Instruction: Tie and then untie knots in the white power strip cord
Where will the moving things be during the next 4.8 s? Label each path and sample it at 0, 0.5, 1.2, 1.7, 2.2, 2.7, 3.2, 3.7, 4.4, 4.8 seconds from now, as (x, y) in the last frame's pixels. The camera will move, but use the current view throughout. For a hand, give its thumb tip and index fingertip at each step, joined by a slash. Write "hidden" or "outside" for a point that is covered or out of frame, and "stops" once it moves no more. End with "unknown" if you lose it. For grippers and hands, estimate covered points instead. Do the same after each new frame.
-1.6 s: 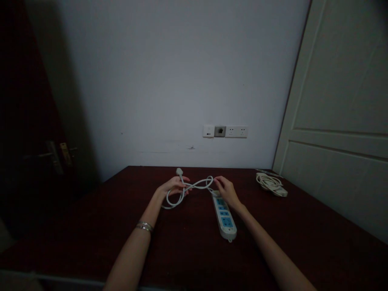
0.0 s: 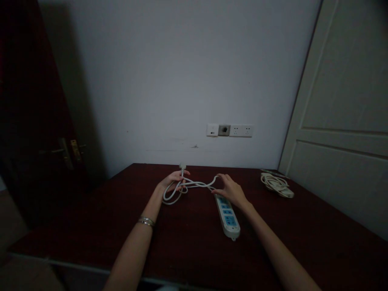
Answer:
white power strip cord with plug: (190, 184) (181, 183) (186, 182) (189, 181) (188, 183) (191, 183) (190, 179) (195, 186) (189, 184) (180, 189)
left hand: (183, 178)/(188, 174) (171, 170)/(175, 165) (176, 170)/(179, 164) (175, 168)/(176, 163) (176, 167)/(176, 162) (181, 167)/(181, 162) (180, 172)/(181, 168) (191, 186)/(190, 185) (173, 161)/(173, 163) (138, 124)/(139, 124)
right hand: (215, 190)/(216, 177) (216, 179)/(216, 177) (217, 177)/(211, 191) (216, 182)/(225, 194) (206, 186)/(198, 194) (208, 192)/(192, 197) (215, 199)/(221, 195) (230, 171)/(231, 171) (232, 180)/(233, 181) (215, 198)/(214, 197)

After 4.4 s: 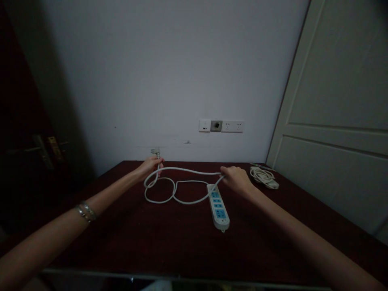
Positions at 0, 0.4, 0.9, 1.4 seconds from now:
white power strip cord with plug: (181, 181) (171, 186) (167, 191) (164, 197)
left hand: (164, 159)/(164, 161) (124, 120)/(125, 120) (127, 116)/(128, 115) (183, 153)/(187, 150)
right hand: (223, 175)/(224, 176) (207, 194)/(206, 193) (190, 214)/(188, 204) (193, 179)/(184, 169)

